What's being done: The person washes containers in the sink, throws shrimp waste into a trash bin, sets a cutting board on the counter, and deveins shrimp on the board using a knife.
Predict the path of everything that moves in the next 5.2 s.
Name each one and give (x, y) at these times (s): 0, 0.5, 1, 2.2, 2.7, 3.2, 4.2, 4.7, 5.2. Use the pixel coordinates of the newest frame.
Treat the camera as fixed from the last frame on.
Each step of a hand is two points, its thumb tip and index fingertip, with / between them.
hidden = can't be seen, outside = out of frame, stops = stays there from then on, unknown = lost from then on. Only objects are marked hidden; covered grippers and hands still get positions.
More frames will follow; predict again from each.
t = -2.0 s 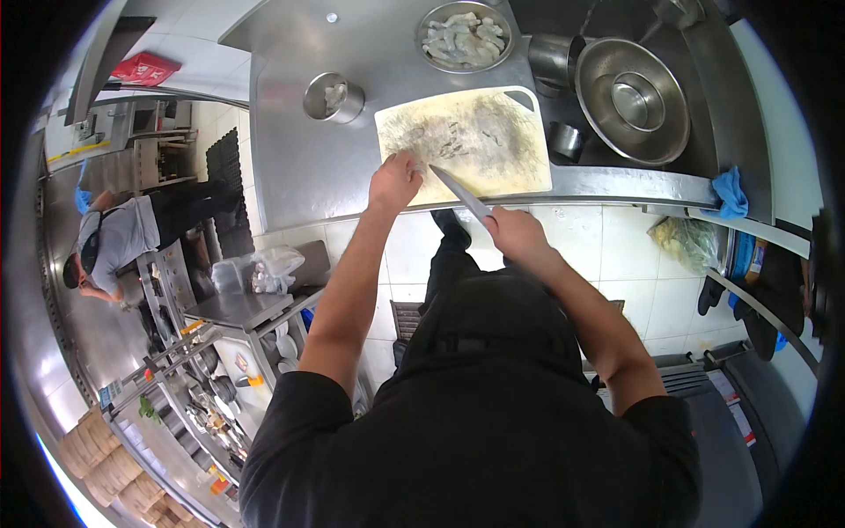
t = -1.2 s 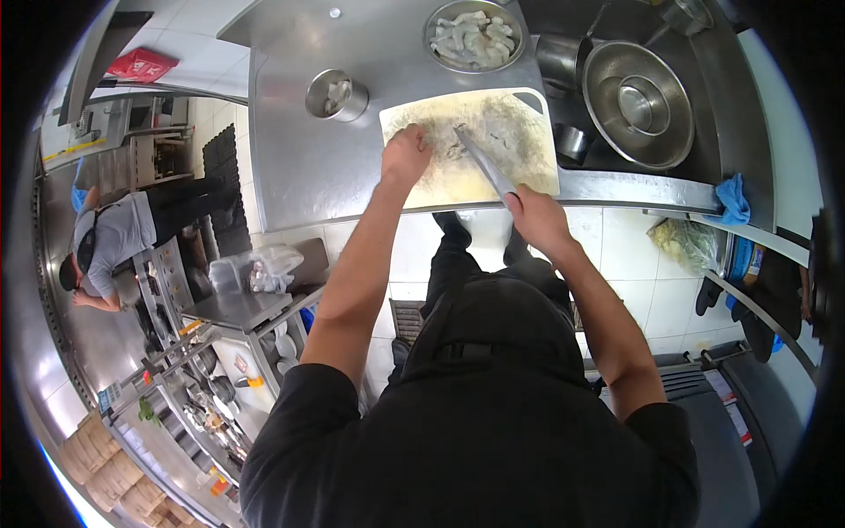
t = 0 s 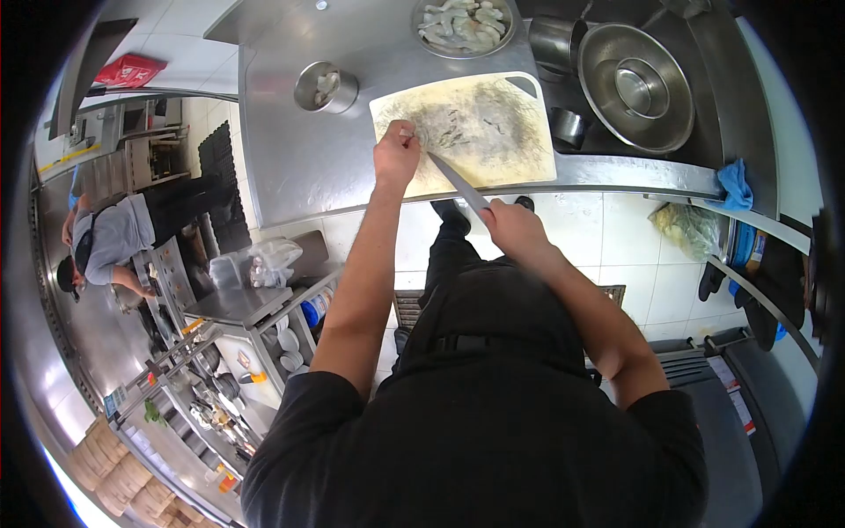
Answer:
chef's knife with yellow handle: (467, 191) (462, 172) (465, 175) (522, 164) (528, 173) (500, 163) (485, 166) (448, 156) (449, 170)
raw peeled shrimp: hidden hidden hidden hidden (462, 16) (415, 142) stops
left hand: (413, 140)/(414, 132) (417, 142)/(413, 131) (415, 150)/(414, 139) (451, 46)/(450, 37) (469, 24)/(452, 21) (424, 153)/(417, 137) (415, 149)/(409, 145) stops
right hand: (484, 213)/(497, 217) (480, 193)/(491, 198) (481, 196)/(492, 199) (540, 195)/(550, 201) (543, 204)/(551, 208) (520, 194)/(529, 192) (514, 193)/(518, 187) (461, 167)/(474, 176) (460, 186)/(471, 193)

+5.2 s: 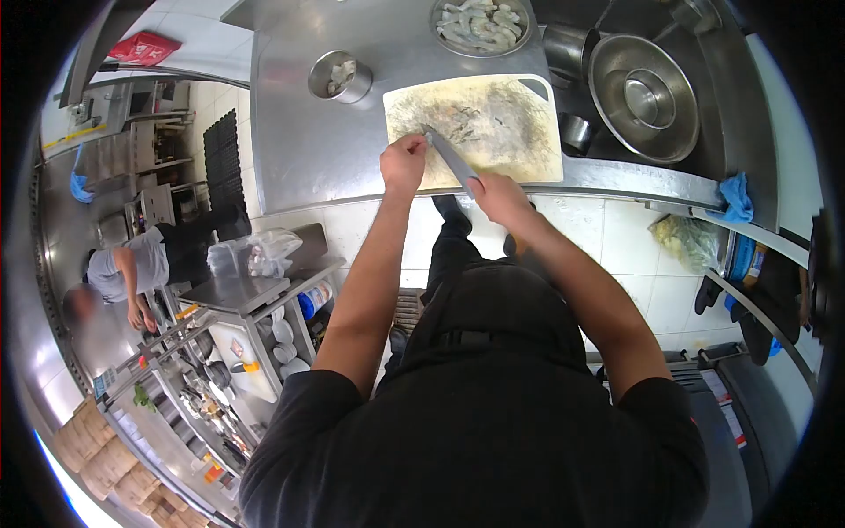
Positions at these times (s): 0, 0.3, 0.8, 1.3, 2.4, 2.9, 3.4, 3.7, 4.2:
chef's knife with yellow handle: (458, 165) (458, 175) (462, 186) (478, 178) (482, 177) (524, 158) (484, 151) (468, 143) (473, 185)
raw peeled shrimp: (448, 112) (448, 112) (448, 112) (448, 112) (448, 112) (454, 113) (437, 127) stops
left hand: (422, 146)/(423, 141) (423, 149)/(420, 147) (422, 151)/(416, 151) (418, 149)/(423, 136) (352, 115)/(348, 109) (453, 122)/(462, 107) (440, 132)/(429, 125) stops
right hand: (469, 181)/(478, 190) (469, 192)/(479, 198) (476, 206)/(487, 213) (493, 200)/(505, 208) (499, 199)/(509, 206) (537, 187)/(548, 196) (498, 169)/(506, 176) (478, 158)/(486, 170) (486, 207)/(495, 216)

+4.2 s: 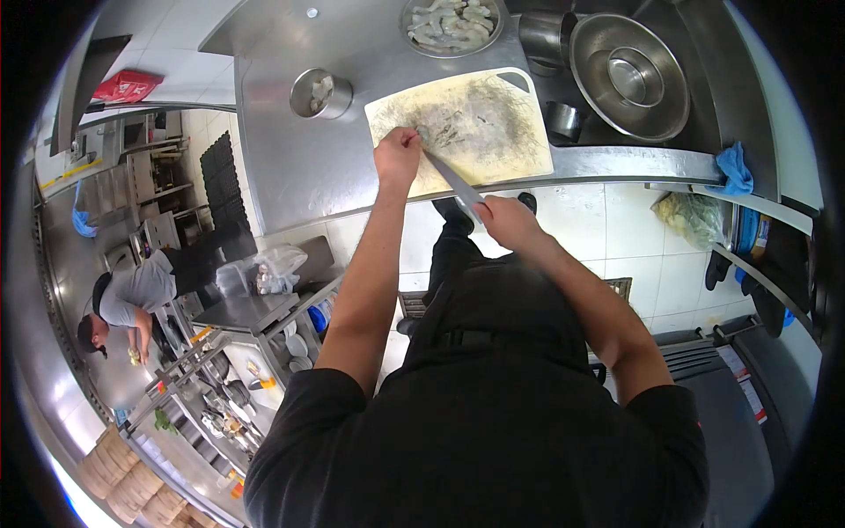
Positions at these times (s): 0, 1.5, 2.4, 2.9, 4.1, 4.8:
chef's knife with yellow handle: (462, 187) (501, 165) (484, 173) (439, 178) (525, 147) (528, 151)
raw peeled shrimp: (419, 137) (408, 163) (406, 150) (316, 93) hidden hidden
raw peeled shrimp: hidden hidden hidden hidden (431, 18) (393, 90)
left hand: (418, 138)/(413, 136) (421, 164)/(408, 160) (409, 145)/(404, 146) (315, 95)/(311, 99) (429, 25)/(422, 22) (405, 90)/(392, 83)
right hand: (477, 208)/(488, 216) (519, 192)/(529, 195) (503, 198)/(513, 199) (455, 198)/(468, 197) (537, 177)/(548, 182) (543, 183)/(554, 187)

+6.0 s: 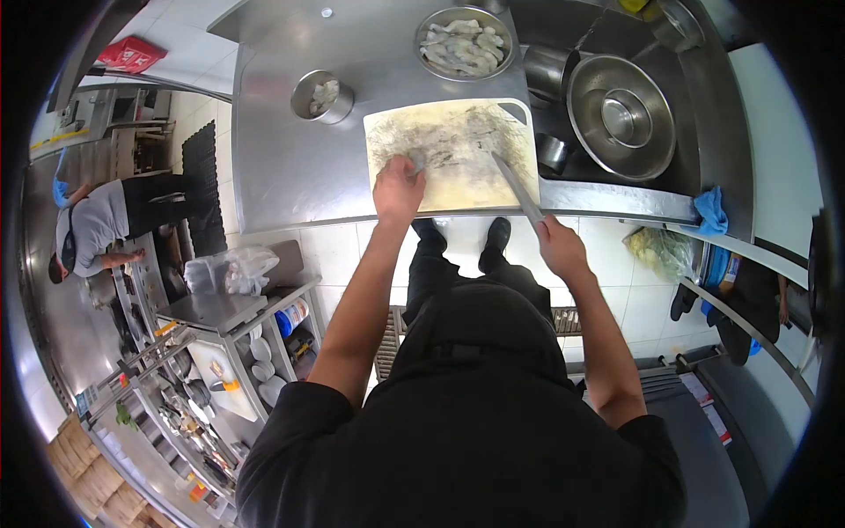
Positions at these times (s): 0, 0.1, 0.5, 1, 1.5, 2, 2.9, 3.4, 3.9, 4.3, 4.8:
chef's knife with yellow handle: (524, 198) (535, 214) (478, 180) (462, 186) (467, 188) (441, 182) (432, 176) (438, 192) (435, 195) (439, 211) (437, 211)
left hand: (421, 174)/(408, 167) (422, 176)/(411, 168) (418, 171)/(415, 163) (413, 173)/(412, 168) (410, 174)/(406, 169) (406, 177)/(404, 171) (403, 177)/(402, 171) (403, 177)/(401, 170) (403, 178)/(400, 172) (402, 180)/(396, 180) (399, 182)/(394, 182)
right hand: (539, 224)/(545, 229) (552, 238)/(559, 244) (501, 201)/(508, 201) (494, 212)/(492, 205) (496, 209)/(495, 204) (458, 193)/(468, 209) (444, 185)/(456, 203) (451, 206)/(462, 220) (445, 212)/(457, 224) (451, 231)/(462, 240) (449, 231)/(460, 237)

